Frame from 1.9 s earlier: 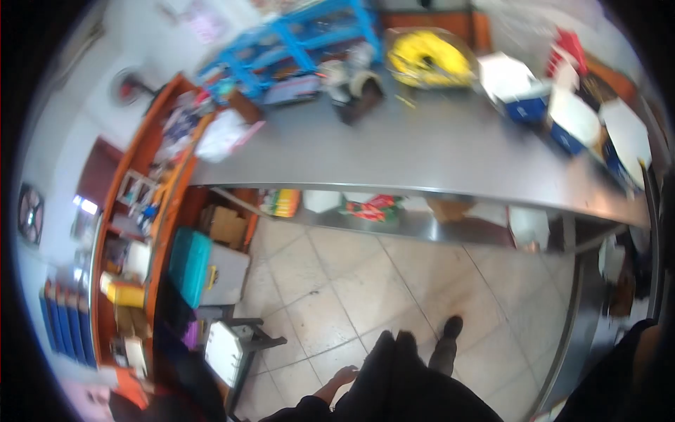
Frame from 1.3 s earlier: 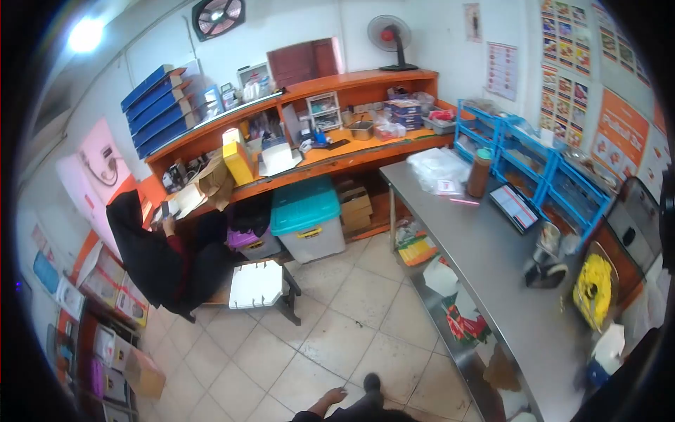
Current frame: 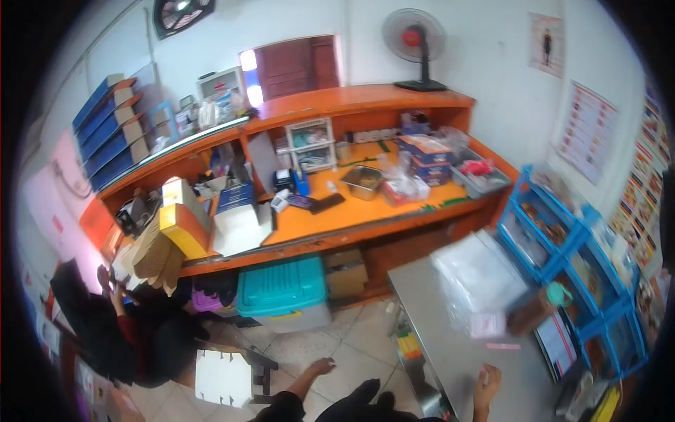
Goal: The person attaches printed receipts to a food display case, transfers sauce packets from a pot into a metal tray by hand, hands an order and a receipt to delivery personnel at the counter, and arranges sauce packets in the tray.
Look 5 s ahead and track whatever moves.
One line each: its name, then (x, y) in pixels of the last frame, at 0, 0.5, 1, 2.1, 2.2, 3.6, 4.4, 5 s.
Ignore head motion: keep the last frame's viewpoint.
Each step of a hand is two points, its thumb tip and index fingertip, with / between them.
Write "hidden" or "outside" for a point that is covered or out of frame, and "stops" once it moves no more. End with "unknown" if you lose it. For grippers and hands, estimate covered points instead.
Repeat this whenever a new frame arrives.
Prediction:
short white order ticket: hidden hidden (285, 177) (264, 195) (253, 200) (291, 187) (239, 137) (239, 136)
torn white receipt piece: hidden hidden hidden (273, 173) (261, 174) (275, 173) (233, 211) (239, 208)
left hand: (336, 363)/(334, 360) (280, 237)/(279, 233) (290, 227)/(289, 222) (288, 224)/(288, 219) (287, 222)/(286, 218) (280, 182)/(280, 186) (238, 212)/(240, 220) (246, 210)/(249, 217)
right hand: (482, 370)/(485, 364) (317, 226)/(317, 225) (280, 178)/(288, 170) (268, 195)/(268, 194) (259, 199)/(259, 198) (282, 179)/(284, 180) (236, 133)/(237, 127) (232, 134)/(241, 129)

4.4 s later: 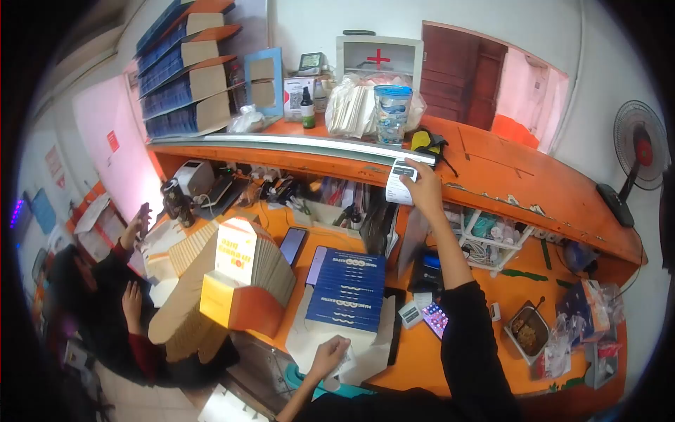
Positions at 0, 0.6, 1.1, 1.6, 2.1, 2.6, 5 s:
long printed receipt: (415, 310) (415, 310) (415, 310) (421, 332) (412, 339) (407, 304) hidden
torn white receipt piece: (344, 363) (357, 357) (373, 358) (385, 344) (385, 344) (385, 344) hidden
left hand: (348, 338)/(346, 348) (363, 338)/(362, 346) (380, 342)/(381, 343) (417, 310)/(420, 299) (433, 313)/(426, 322) (395, 308)/(393, 302) unknown
right hand: (400, 176)/(405, 161) (393, 176)/(412, 168) (422, 252)/(426, 252) (425, 325)/(426, 321) (439, 329)/(442, 326) (425, 297)/(423, 291) unknown

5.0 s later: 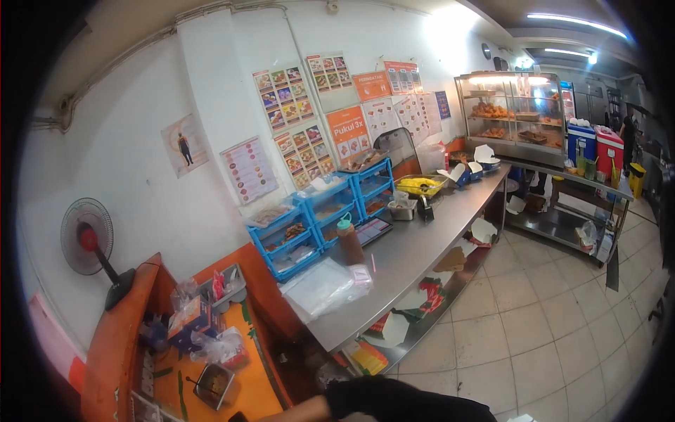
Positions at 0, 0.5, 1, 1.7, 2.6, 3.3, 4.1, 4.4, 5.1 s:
long printed receipt: hidden hidden hidden (531, 167) (540, 141) (548, 122) (512, 80) stops

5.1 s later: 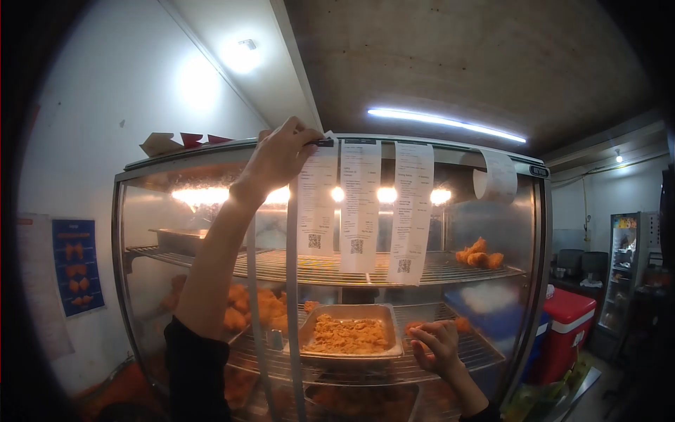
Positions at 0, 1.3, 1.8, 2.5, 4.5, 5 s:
long printed receipt: (317, 198) (304, 198) (302, 200) (300, 197) hidden (267, 192)

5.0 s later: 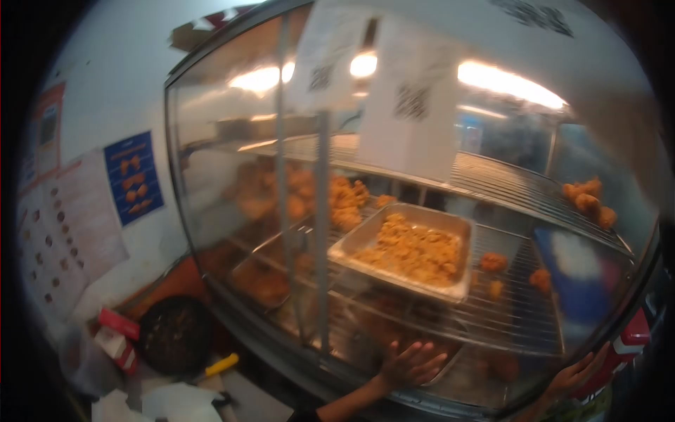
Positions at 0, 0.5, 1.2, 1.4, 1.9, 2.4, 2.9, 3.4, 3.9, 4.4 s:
blue and white takeaway box: hidden hidden hidden hidden hidden outside (121, 413) (108, 404) stops
blue and white takeaway box: (114, 408) (114, 408) outside outside outside hidden hidden hidden hidden hidden
blue and white takeaway box: (181, 405) (181, 405) (140, 380) outside outside hidden hidden hidden hidden hidden

